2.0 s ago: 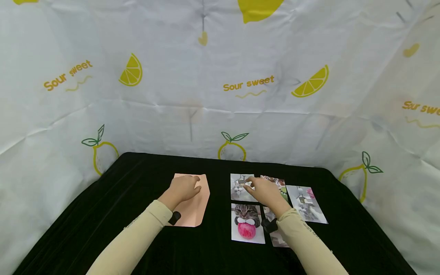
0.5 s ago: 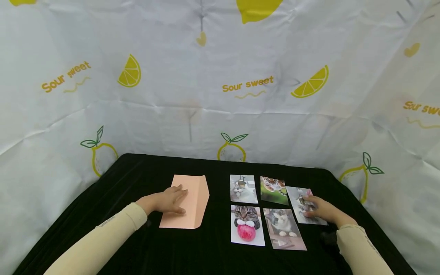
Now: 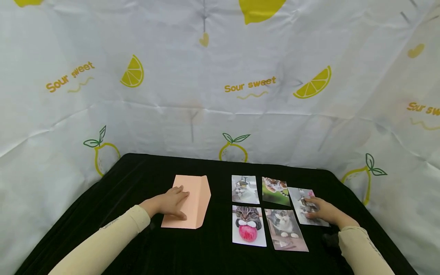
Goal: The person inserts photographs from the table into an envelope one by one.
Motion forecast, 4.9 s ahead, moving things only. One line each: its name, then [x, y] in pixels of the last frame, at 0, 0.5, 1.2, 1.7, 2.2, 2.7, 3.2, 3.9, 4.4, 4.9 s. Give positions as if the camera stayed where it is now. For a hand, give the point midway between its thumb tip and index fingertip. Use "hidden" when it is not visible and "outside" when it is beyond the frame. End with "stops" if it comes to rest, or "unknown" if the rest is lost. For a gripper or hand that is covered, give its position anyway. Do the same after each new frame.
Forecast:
pink envelope: [187, 202] [187, 202] [189, 201] [194, 202] [199, 202] stops
left hand: [192, 206] [192, 212] [196, 212] [201, 213] [205, 212] [208, 213] unknown

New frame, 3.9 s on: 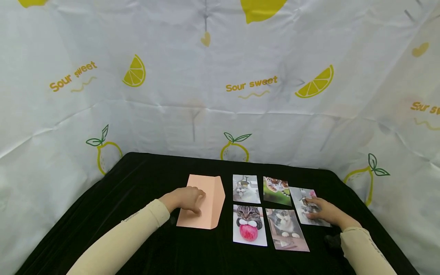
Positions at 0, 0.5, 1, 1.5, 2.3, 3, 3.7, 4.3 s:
pale cat photo with pink corner: [309, 206] [309, 206] [309, 206] [308, 206] [308, 197] [259, 172] [228, 199] [226, 203]

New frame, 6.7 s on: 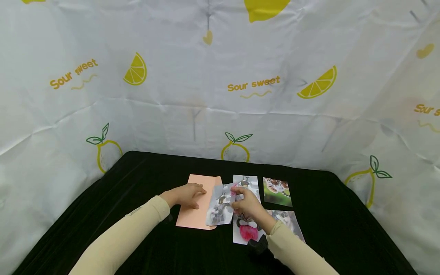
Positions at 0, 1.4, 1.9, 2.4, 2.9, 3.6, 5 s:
right hand: [236, 199] [232, 197] [235, 198] [232, 199] [230, 199] [228, 198] [225, 201]

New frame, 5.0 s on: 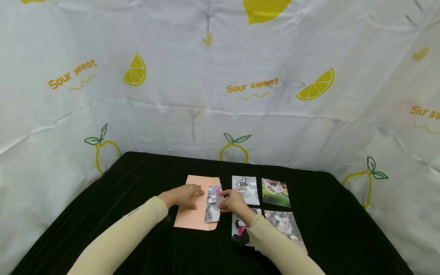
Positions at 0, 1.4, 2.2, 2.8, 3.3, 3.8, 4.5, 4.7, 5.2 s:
right hand: [224, 202] [215, 204] [214, 204] [215, 201] [227, 188] [265, 187] [300, 211] [299, 215] [297, 219]

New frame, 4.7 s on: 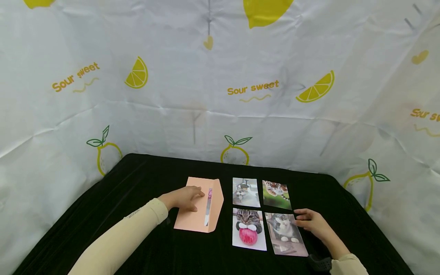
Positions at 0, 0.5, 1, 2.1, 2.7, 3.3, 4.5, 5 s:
mauve photo of gray and white cat: [285, 234] [285, 234] [287, 233] [253, 197] [230, 200] [226, 202] stops
right hand: [300, 217] [298, 222] [301, 219] [276, 184] [250, 187] [245, 189] [240, 192] [241, 192]

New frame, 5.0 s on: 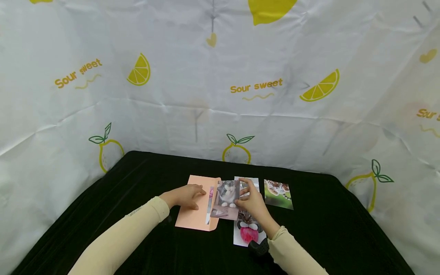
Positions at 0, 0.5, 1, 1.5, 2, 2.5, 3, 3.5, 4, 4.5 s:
mauve photo of gray and white cat: [225, 200] [223, 204] [221, 207] [217, 208] [217, 208] [216, 208] [215, 207] stops
right hand: [242, 191] [240, 195] [237, 198] [232, 198] [231, 199] [230, 203] [228, 201] [228, 202] [225, 204] [222, 203]

